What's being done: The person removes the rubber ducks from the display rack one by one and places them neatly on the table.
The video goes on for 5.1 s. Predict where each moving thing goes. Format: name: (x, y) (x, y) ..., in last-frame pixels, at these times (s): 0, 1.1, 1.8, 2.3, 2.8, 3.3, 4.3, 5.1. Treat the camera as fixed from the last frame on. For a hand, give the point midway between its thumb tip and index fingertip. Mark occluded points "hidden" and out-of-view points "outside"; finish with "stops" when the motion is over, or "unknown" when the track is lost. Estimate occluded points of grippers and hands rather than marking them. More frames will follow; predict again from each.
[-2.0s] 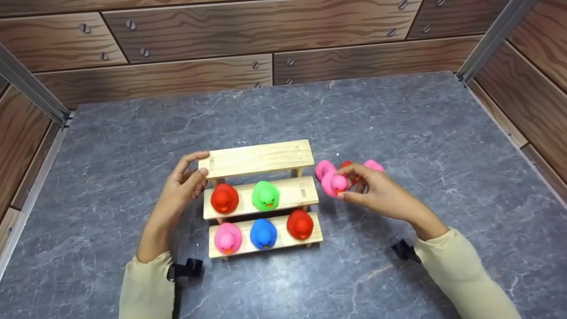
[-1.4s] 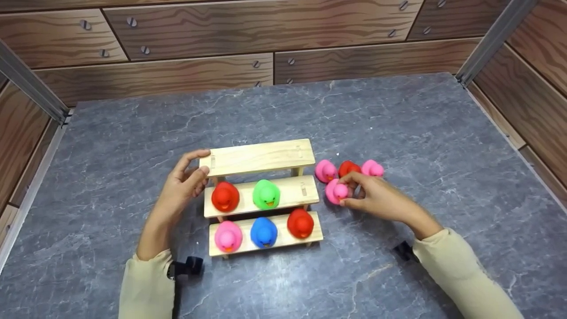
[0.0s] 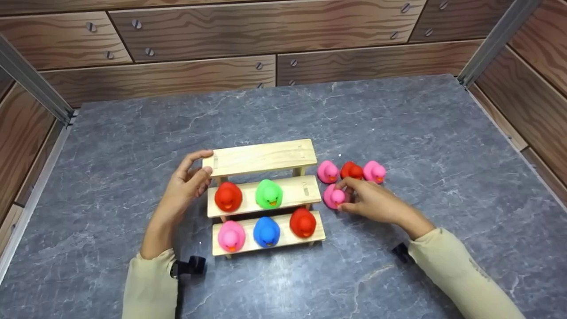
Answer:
green rubber duck: (268, 194) (268, 194) (268, 194) (268, 194) (268, 194) (269, 195) (268, 195) (293, 191)
right hand: (344, 204) (328, 200) (288, 202) (272, 204) (276, 203) (276, 202) (277, 204) (302, 199)

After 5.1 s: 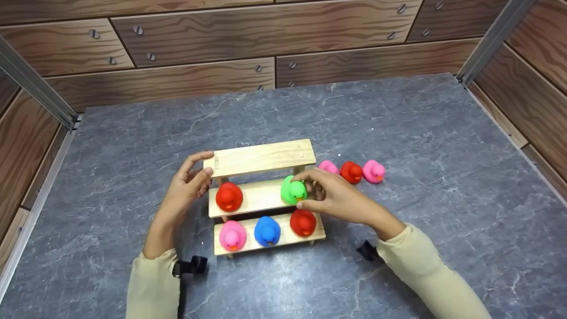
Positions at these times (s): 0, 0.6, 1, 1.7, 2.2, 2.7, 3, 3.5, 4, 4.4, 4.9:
green rubber duck: (293, 191) (312, 187) (332, 182) (354, 184) (362, 188) (359, 187) (360, 192) stops
right hand: (302, 199) (322, 195) (342, 192) (361, 193) (369, 195) (367, 195) stops

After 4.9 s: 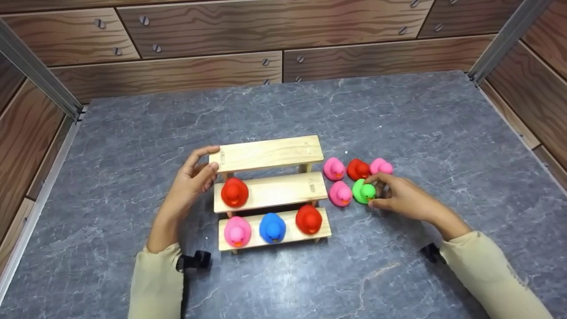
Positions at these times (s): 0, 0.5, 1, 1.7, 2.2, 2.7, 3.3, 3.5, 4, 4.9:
right hand: (373, 198) (373, 192) (361, 184) (316, 190) (290, 195) (270, 190) (257, 191) (254, 193) (249, 197) (246, 200)

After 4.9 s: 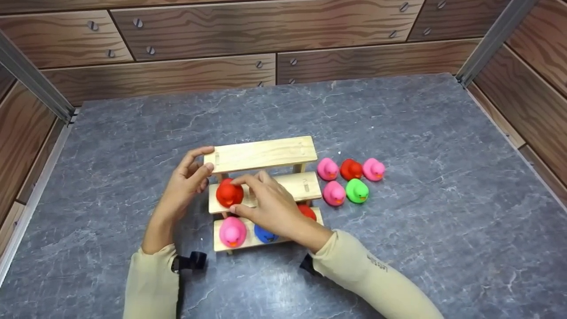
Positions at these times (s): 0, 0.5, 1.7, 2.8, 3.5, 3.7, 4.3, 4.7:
red rubber duck: (229, 193) (229, 193) (290, 186) (330, 185) (375, 177) (381, 178) (392, 183) (389, 190)
right hand: (241, 200) (238, 200) (299, 195) (338, 192) (383, 185) (390, 186) (399, 192) (397, 197)

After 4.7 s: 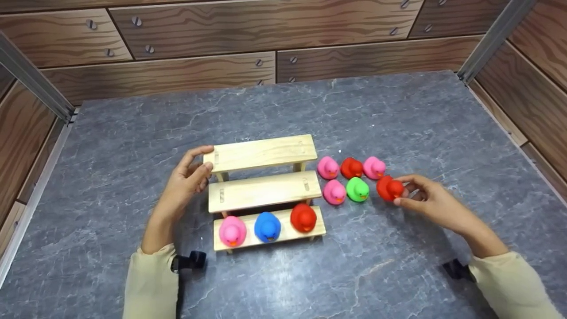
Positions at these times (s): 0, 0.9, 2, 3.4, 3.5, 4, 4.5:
right hand: (397, 196) (392, 195) (391, 194) (363, 202) (358, 203) (339, 210) (322, 220)

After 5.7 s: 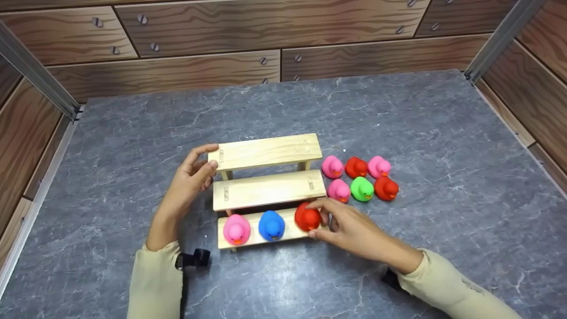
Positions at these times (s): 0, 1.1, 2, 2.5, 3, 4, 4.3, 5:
red rubber duck: (307, 217) (334, 212) (349, 218) (346, 218) stops
right hand: (315, 224) (342, 219) (356, 224) (354, 224) (354, 224) (332, 216) (315, 222) (284, 232)

